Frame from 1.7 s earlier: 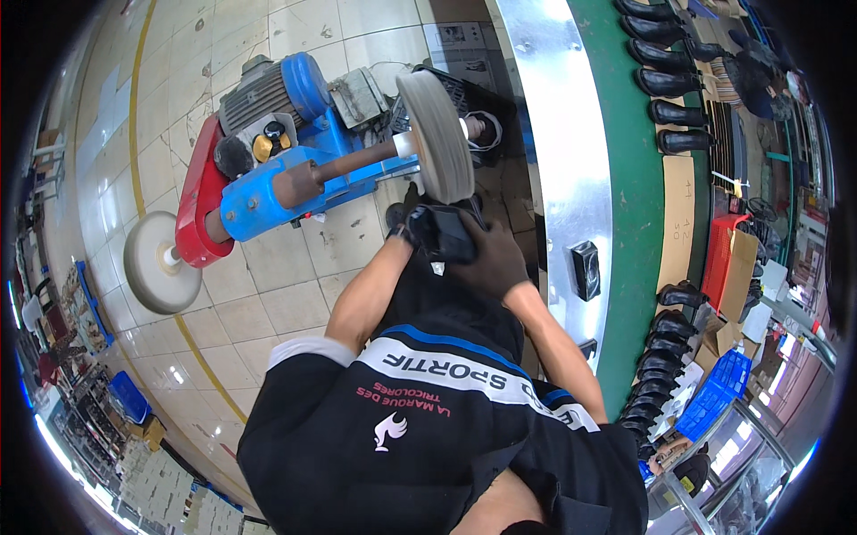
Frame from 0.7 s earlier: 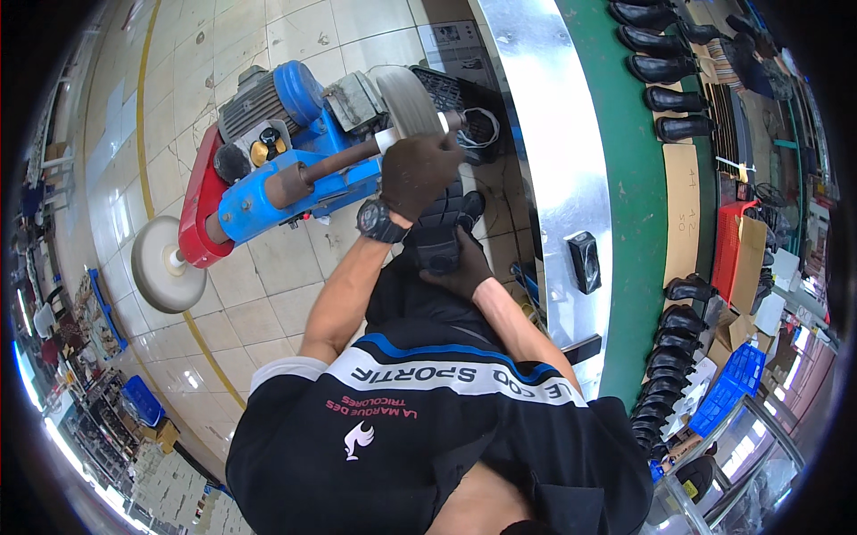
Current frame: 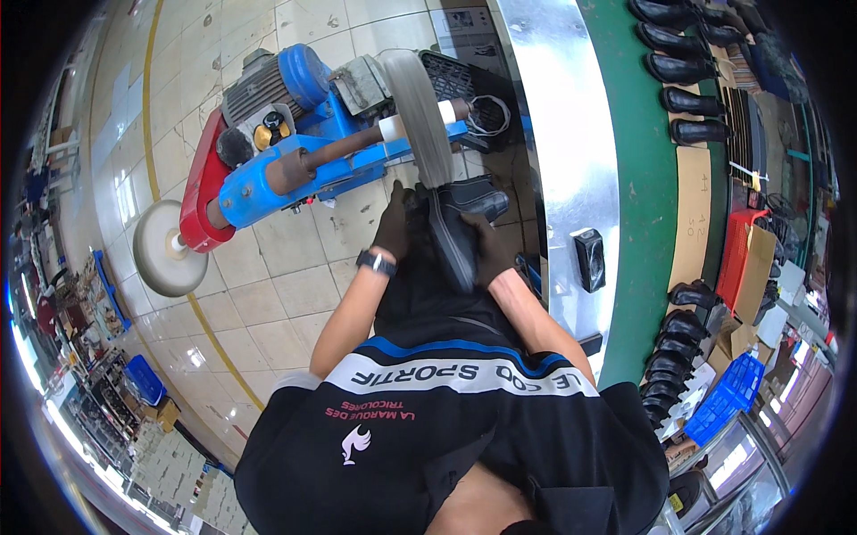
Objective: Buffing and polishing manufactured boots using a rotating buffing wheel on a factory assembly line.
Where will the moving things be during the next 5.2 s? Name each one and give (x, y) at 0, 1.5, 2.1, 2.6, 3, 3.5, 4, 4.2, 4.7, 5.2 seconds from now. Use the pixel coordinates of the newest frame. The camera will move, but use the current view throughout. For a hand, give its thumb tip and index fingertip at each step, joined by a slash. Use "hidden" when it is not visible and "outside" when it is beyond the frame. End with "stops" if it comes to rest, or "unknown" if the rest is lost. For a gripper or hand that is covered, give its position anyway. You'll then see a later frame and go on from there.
black leather ankle boot: (457, 234) (472, 250) (465, 220) (442, 204) (439, 192) (469, 201) (671, 231) (705, 250) (703, 273) (703, 273)
left hand: (413, 191)/(419, 187) (400, 196)/(438, 205) (442, 193)/(448, 175) (412, 183)/(425, 185) (376, 201)/(378, 193) (422, 230)/(423, 220) (586, 110)/(590, 135) (550, 115)/(550, 134) (527, 134)/(521, 147) (484, 199)/(490, 198)
right hand: (465, 217)/(445, 217) (496, 272)/(489, 238) (511, 226)/(467, 220) (476, 196)/(440, 198) (436, 188)/(417, 181) (484, 193)/(475, 196) (654, 270)/(651, 261) (674, 270)/(671, 261) (614, 221)/(611, 222) (589, 238)/(596, 239)

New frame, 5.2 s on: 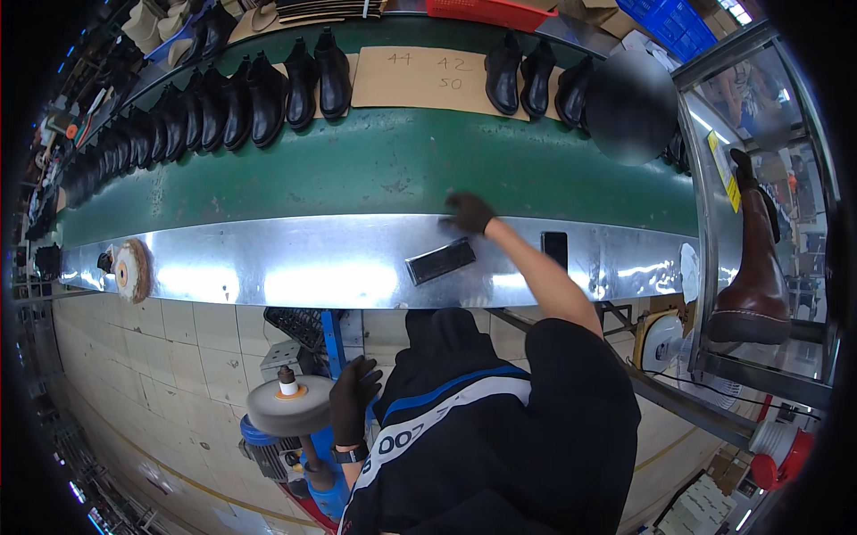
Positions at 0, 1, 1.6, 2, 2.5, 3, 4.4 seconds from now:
black leather ankle boot: (502, 74) (480, 87) (380, 180) (385, 186) (374, 188) (350, 230) (427, 194)
black polishing wax block: (441, 261) (441, 261) (416, 271) (405, 295) (381, 358) (363, 393) hidden
left hand: (358, 376)/(362, 361) (428, 352)/(404, 327) (428, 283)/(409, 273) (419, 302)/(393, 295) (407, 350)/(401, 355) (387, 371)/(379, 377) (449, 278)/(434, 265)
right hand: (440, 219)/(448, 202) (479, 71)/(474, 75) (392, 175)/(376, 158) (384, 189)/(372, 170) (378, 180)/(364, 176) (350, 221)/(342, 214) (430, 189)/(414, 191)

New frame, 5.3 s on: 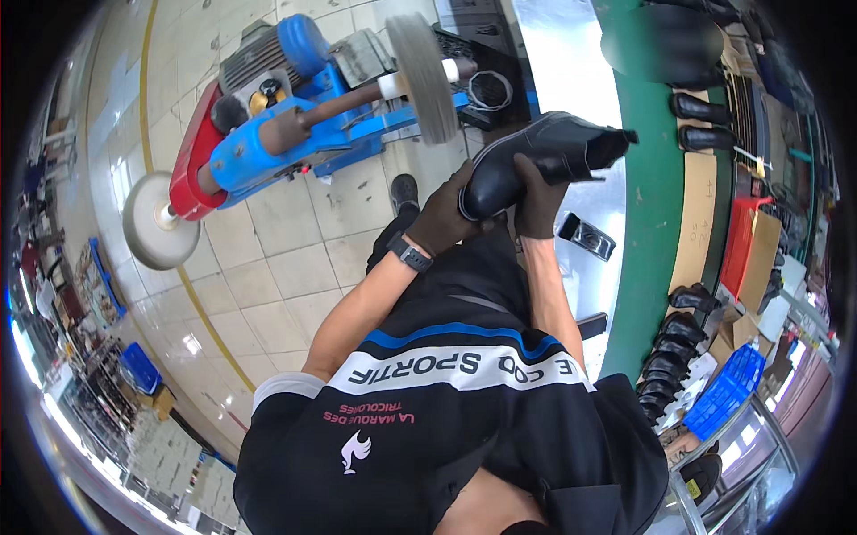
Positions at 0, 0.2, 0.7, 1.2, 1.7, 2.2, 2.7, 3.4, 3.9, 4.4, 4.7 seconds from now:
black leather ankle boot: (542, 158) (514, 208) (481, 214) (472, 182) (441, 199) (532, 214) (471, 201) (447, 187) (459, 210) (511, 231) (508, 230)
left hand: (492, 219)/(480, 169) (450, 247)/(457, 194) (422, 161)/(444, 165) (404, 146)/(428, 143) (411, 161)/(422, 162) (452, 155)/(453, 120) (407, 150)/(423, 150) (409, 146)/(432, 141) (420, 177)/(416, 168) (429, 181)/(416, 137) (415, 168)/(432, 151)
right hand: (527, 159)/(550, 143) (542, 237)/(555, 190) (526, 258)/(503, 193) (482, 211)/(479, 157) (467, 222)/(471, 159) (581, 261)/(580, 202) (505, 246)/(492, 181) (467, 213)/(471, 153) (505, 235)/(492, 172) (566, 279)/(562, 220) (559, 273)/(549, 216)

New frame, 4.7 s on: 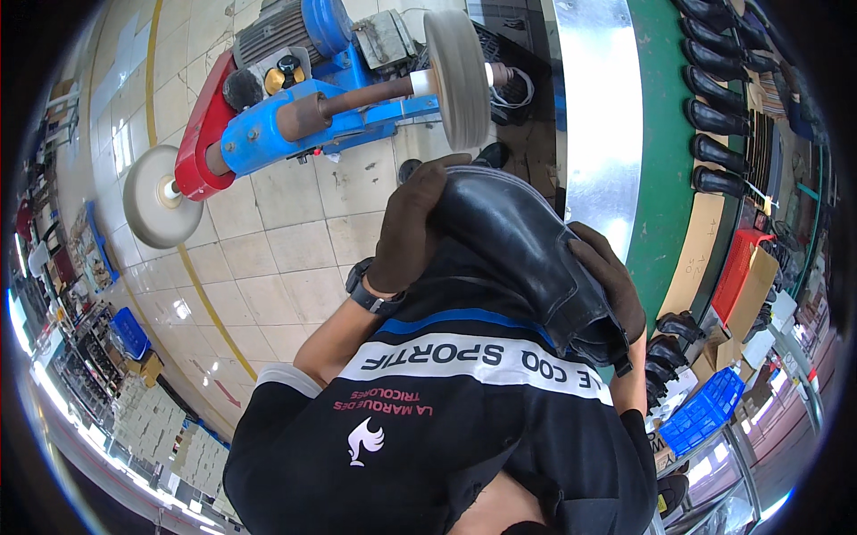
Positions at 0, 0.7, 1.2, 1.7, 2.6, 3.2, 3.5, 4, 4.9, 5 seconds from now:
black leather ankle boot: (530, 254) (544, 244) (527, 250) (532, 258) (492, 219) (533, 253) (538, 277) (542, 231) (560, 139) (564, 138)
black leather ankle boot: (679, 325) (679, 325) (679, 325) (679, 325) (679, 325) (679, 325) (679, 325) (679, 325) (655, 346) (653, 336)
left hand: (448, 182)/(467, 164) (506, 218)/(478, 162) (460, 198)/(477, 177) (478, 201)/(487, 187) (452, 171)/(444, 166) (448, 150)/(509, 157) (498, 223)/(528, 176) (442, 159)/(447, 102) (530, 105)/(524, 137) (534, 105)/(523, 132)
right hand: (568, 296)/(570, 245) (575, 304)/(579, 249) (568, 309)/(566, 257) (571, 305)/(577, 258) (522, 270)/(520, 204) (567, 285)/(592, 243) (572, 273)/(589, 256) (553, 248)/(559, 212) (637, 331)/(635, 346) (635, 321)/(631, 338)

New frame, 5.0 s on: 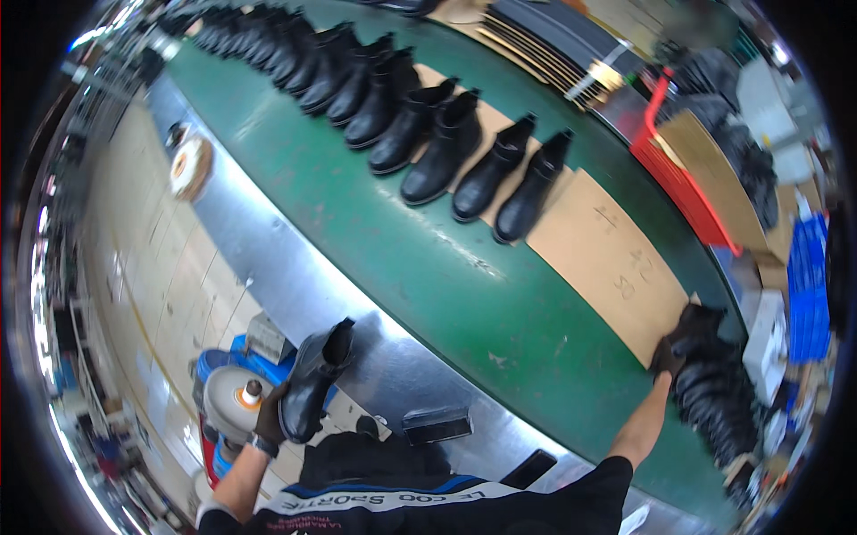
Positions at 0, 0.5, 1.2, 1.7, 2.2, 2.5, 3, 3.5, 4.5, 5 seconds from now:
black leather ankle boot: (316, 381) (283, 262) (255, 231) (245, 229) (226, 194) (222, 203) (222, 203) hidden hidden hidden
black leather ankle boot: (690, 334) (636, 305) (275, 238) (271, 242) (245, 215) (243, 217) (243, 217) (243, 217) hidden hidden
black leather ankle boot: (530, 190) (530, 190) (530, 190) (530, 190) (530, 190) (551, 195) (386, 377) (323, 486) (334, 441) (305, 463)
left hand: (282, 383)/(313, 387) (256, 267)/(284, 267) (261, 259)/(260, 235) (289, 253)/(259, 221) (242, 222)/(230, 221) (317, 328)/(300, 303) (391, 418)/(322, 355) (301, 401)/(325, 403) (303, 397)/(313, 386) (300, 409)/(322, 396)
right hand: (662, 338)/(680, 346) (610, 339)/(604, 317) (277, 265)/(322, 240) (336, 331)/(343, 301) (542, 221)/(568, 203) (554, 173)/(565, 153) (476, 342)/(491, 320) (373, 507)/(382, 455) (365, 450)/(367, 442) (332, 473)/(305, 440)

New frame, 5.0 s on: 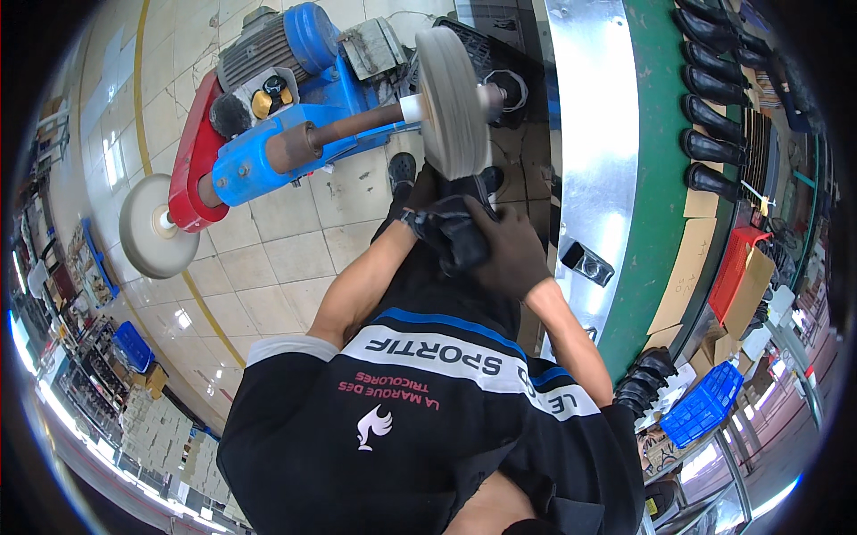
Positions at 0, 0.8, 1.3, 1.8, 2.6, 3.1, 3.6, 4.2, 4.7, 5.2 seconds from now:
black leather ankle boot: (458, 227) (491, 194) (455, 197) (482, 206) (453, 209) (452, 219) (479, 220) (471, 215) (451, 222) (450, 178)
left hand: (434, 149)/(468, 154) (439, 158)/(447, 156) (423, 138)/(420, 146) (503, 294)/(503, 284) (430, 155)/(430, 148) (419, 218)/(413, 185) (442, 165)/(460, 170) (416, 139)/(456, 161) (412, 164)/(434, 172) (423, 158)/(430, 150)
right hand: (475, 255)/(475, 198) (494, 200)/(480, 200) (491, 199)/(470, 201) (499, 207)/(468, 199) (461, 193)/(441, 186) (455, 262)/(475, 217) (487, 251)/(493, 216) (516, 228)/(470, 221) (497, 229)/(452, 223) (480, 176)/(450, 168)

